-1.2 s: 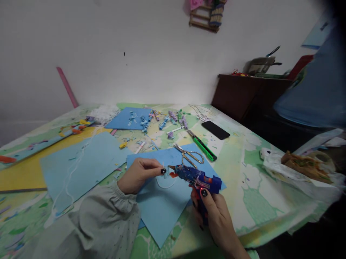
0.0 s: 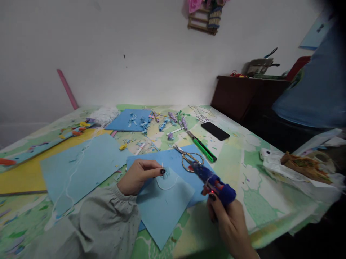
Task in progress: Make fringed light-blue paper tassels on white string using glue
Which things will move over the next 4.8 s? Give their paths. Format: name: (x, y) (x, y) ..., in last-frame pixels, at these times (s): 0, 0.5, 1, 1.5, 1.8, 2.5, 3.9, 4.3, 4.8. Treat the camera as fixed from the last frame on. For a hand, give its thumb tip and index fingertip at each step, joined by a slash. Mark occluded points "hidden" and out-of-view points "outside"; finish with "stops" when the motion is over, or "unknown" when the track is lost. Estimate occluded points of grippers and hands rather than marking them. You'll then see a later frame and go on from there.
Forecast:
blue hot glue gun: (212, 181) (228, 176) (233, 178) stops
left hand: (165, 170)/(163, 174) (164, 168)/(163, 172) (164, 166)/(165, 170) (166, 171)/(167, 172) (167, 169)/(167, 171) (168, 170)/(169, 170) (167, 167)/(168, 172) (166, 168)/(168, 169) (167, 170)/(170, 169)
right hand: (210, 192)/(206, 195) (218, 173)/(217, 166) (172, 163)/(167, 162) (168, 168)/(169, 167) (167, 165)/(168, 167) stops

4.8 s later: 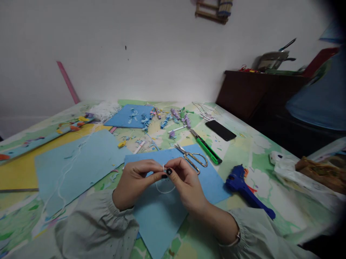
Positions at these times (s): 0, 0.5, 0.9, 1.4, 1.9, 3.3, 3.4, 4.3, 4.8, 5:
white string with light-blue paper tassels: (165, 175) (167, 176) (158, 179) (161, 157) (171, 153) (162, 169) (163, 170) stops
left hand: (167, 174)/(170, 174) (165, 171)/(165, 172) (160, 163)/(158, 165) (152, 158)/(152, 162) (153, 161)/(155, 158) (165, 171)/(164, 165) (165, 170)/(163, 166) (163, 174)/(163, 172) (161, 172)/(165, 170) (161, 171)/(164, 171)
right hand: (168, 168)/(167, 169) (170, 163)/(167, 164) (158, 182)/(160, 155) (181, 158)/(181, 158) (207, 142)/(207, 141) (168, 170)/(164, 168) stops

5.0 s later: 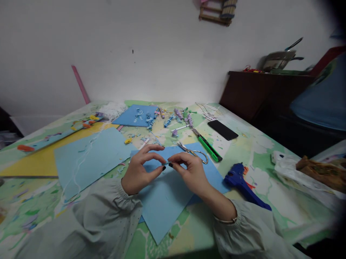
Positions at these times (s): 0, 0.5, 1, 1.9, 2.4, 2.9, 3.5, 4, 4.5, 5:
white string with light-blue paper tassels: (167, 163) (167, 163) (166, 163) (166, 164) (167, 165) (166, 164) (166, 161) (165, 161) (166, 162) (169, 137)
left hand: (163, 165)/(166, 164) (163, 166)/(166, 164) (162, 167)/(162, 167) (162, 167)/(164, 168) (168, 166)/(168, 161) (168, 167)/(169, 161) (164, 164)/(163, 162) (165, 164)/(160, 159) (166, 164)/(168, 160) (160, 155)/(159, 154)
right hand: (172, 163)/(167, 162) (172, 164)/(168, 162) (173, 164)/(168, 162) (173, 164)/(168, 162) (171, 164)/(167, 164) (170, 164)/(167, 162) (169, 162)/(168, 162) (170, 162)/(169, 161) (170, 163)/(169, 161) (177, 128)/(174, 125)

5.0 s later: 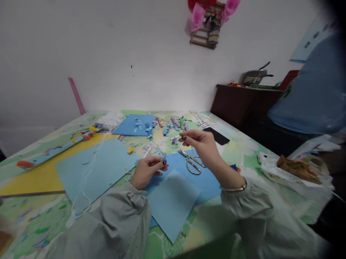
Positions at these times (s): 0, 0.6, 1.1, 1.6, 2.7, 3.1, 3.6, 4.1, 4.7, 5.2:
white string with light-blue paper tassels: (170, 145) (168, 138) (168, 145) stops
small light-blue paper sheet: (173, 203) (173, 203) (173, 203) (173, 203) (175, 202) (179, 204) (174, 198) (170, 167) (170, 169) (168, 167)
left hand: (167, 162)/(165, 162) (162, 157)/(160, 160) (164, 159)/(163, 158) (170, 164)/(171, 165) (149, 159)/(145, 160) (142, 154)/(142, 157) (149, 156)/(147, 153) (147, 155)/(153, 152) (155, 178)/(156, 171) unknown
right hand: (183, 138)/(180, 136) (165, 123)/(166, 120) (162, 158)/(159, 159) (170, 166)/(170, 167) (172, 184)/(175, 166) (183, 183)/(177, 170) (176, 186)/(177, 179) (179, 159)/(182, 158) (176, 166)/(177, 164) (174, 167)/(174, 164)

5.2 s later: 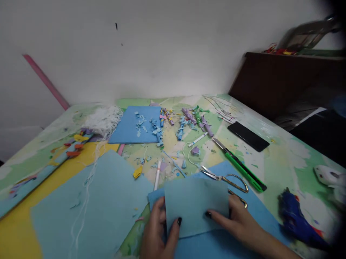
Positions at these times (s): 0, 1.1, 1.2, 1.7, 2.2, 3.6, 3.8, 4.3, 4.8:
small light-blue paper sheet: (196, 206) (223, 204) (220, 209) (213, 251) (208, 238) (200, 229) (201, 231) (205, 244) (206, 246)
right hand: (208, 212)/(204, 200) (227, 190)/(219, 189) (227, 191)/(218, 190) (218, 221)/(211, 227) (219, 220)/(213, 226) (218, 217)/(223, 218) (220, 219)/(222, 221) (227, 238)/(231, 243) (227, 234)/(229, 236)

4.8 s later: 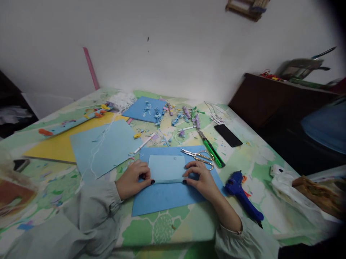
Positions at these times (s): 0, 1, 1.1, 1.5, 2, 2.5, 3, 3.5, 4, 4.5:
right hand: (185, 180)/(185, 179) (186, 180)/(189, 183) (186, 182)/(189, 184) (186, 187)/(187, 187) (187, 184)/(188, 187) (188, 183)/(189, 186) (189, 184)/(180, 175) (176, 193)/(171, 185) (176, 202)/(175, 185) (173, 205)/(169, 188)

